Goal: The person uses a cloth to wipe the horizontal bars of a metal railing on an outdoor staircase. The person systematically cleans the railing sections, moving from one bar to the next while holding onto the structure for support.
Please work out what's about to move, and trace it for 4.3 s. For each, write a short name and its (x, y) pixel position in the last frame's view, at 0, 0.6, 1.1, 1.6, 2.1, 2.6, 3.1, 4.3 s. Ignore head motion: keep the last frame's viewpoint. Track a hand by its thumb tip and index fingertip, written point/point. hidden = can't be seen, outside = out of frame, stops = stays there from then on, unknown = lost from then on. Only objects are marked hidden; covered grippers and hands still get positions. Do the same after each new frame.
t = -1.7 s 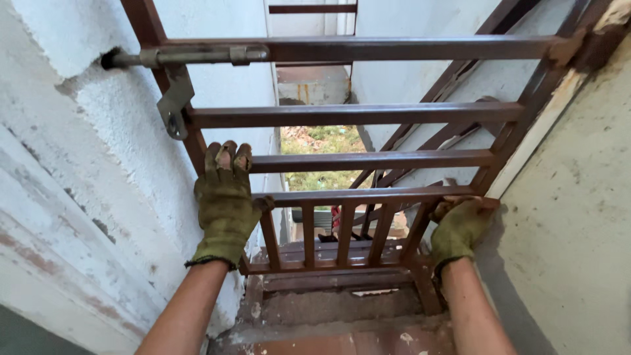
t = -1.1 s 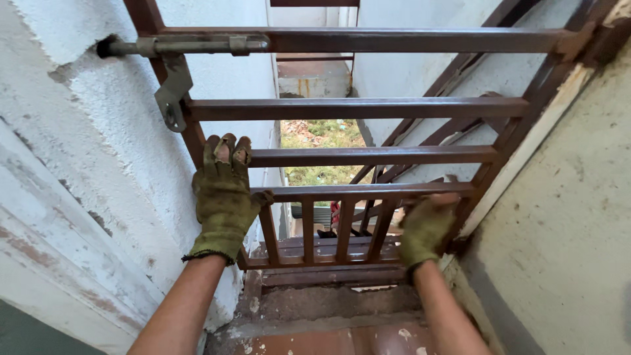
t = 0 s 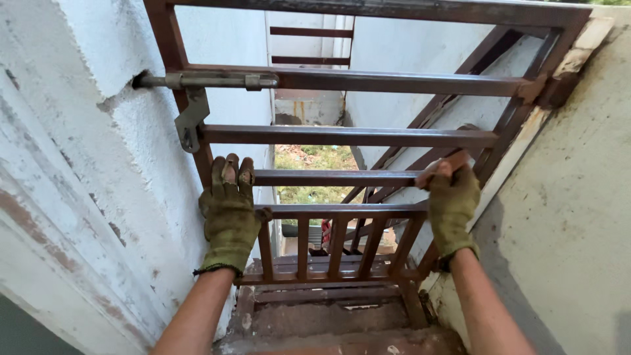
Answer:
small reddish-brown cloth: (444, 168) (440, 207) (431, 213) (391, 224) (399, 226) (361, 225) (341, 225) (327, 224)
left hand: (272, 212)/(245, 158) (272, 211)/(245, 157) (272, 210)/(245, 157) (268, 211)/(242, 158) (270, 216)/(243, 164) (270, 214)/(243, 161) (270, 215)/(243, 161) (239, 203)/(249, 163)
right hand: (445, 161)/(441, 165) (445, 201)/(437, 203) (435, 209)/(437, 216) (413, 222)/(412, 220) (425, 218)/(418, 219) (369, 215)/(366, 219) (353, 214)/(351, 218) (344, 231)/(336, 217)

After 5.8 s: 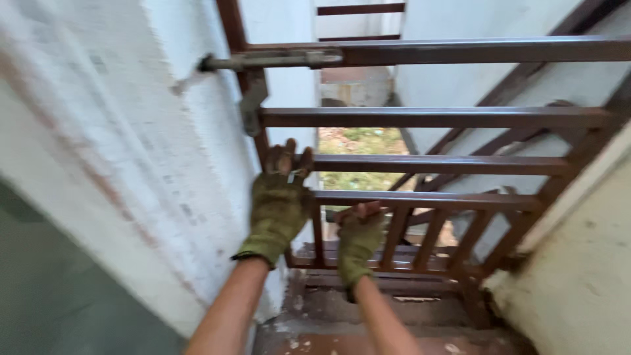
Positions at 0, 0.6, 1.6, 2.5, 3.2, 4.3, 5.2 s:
small reddish-brown cloth: (363, 210) (359, 196) (300, 199) (300, 192) (367, 197) (358, 213) (334, 197)
left hand: (308, 193)/(305, 148) (356, 212)/(349, 175) (313, 201)/(304, 197) (312, 189)/(307, 190) (355, 200)/(357, 200) (352, 215)/(355, 215) (346, 200)/(349, 201)
right hand: (360, 203)/(361, 206) (361, 199)/(362, 186) (395, 205)/(419, 207) (396, 200)/(417, 192) (397, 200)/(418, 193) (411, 184)/(419, 198) (407, 179)/(417, 194)

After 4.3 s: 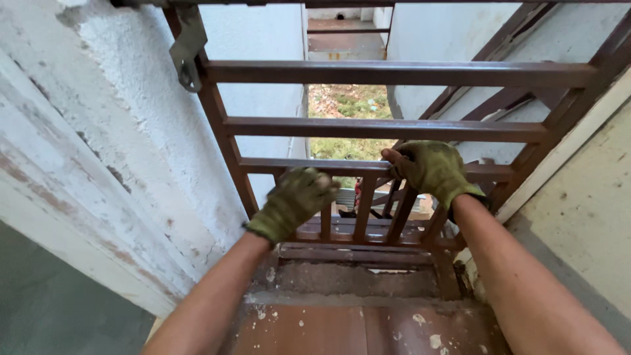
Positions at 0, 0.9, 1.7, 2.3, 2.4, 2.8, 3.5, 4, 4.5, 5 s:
small reddish-brown cloth: (325, 182) (299, 165) (370, 169) (357, 172) (340, 172) (330, 157) (343, 169) (332, 169) (300, 166) (267, 171)
left hand: (320, 185)/(323, 184) (311, 168)/(314, 170) (360, 176)/(368, 175) (340, 178)/(349, 181) (328, 175)/(336, 178) (331, 161)/(341, 162) (331, 176)/(339, 180) (328, 178)/(331, 176) (311, 171)/(312, 169) (272, 175)/(271, 178)
right hand: (381, 151)/(391, 167) (378, 146)/(390, 162) (378, 144)/(388, 161) (374, 146)/(382, 162) (375, 146)/(381, 159) (376, 145)/(386, 161) stops

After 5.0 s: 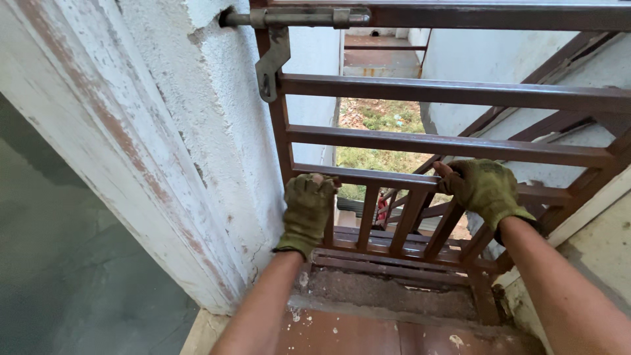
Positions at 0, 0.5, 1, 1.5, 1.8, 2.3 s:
small reddish-brown cloth: (327, 181) (312, 176) (282, 170) (295, 174) (326, 194) (300, 180)
left hand: (331, 185)/(331, 187) (315, 180)/(313, 178) (293, 171)/(292, 174) (296, 175)/(299, 183) (330, 194)/(328, 203) (316, 181)/(316, 185)

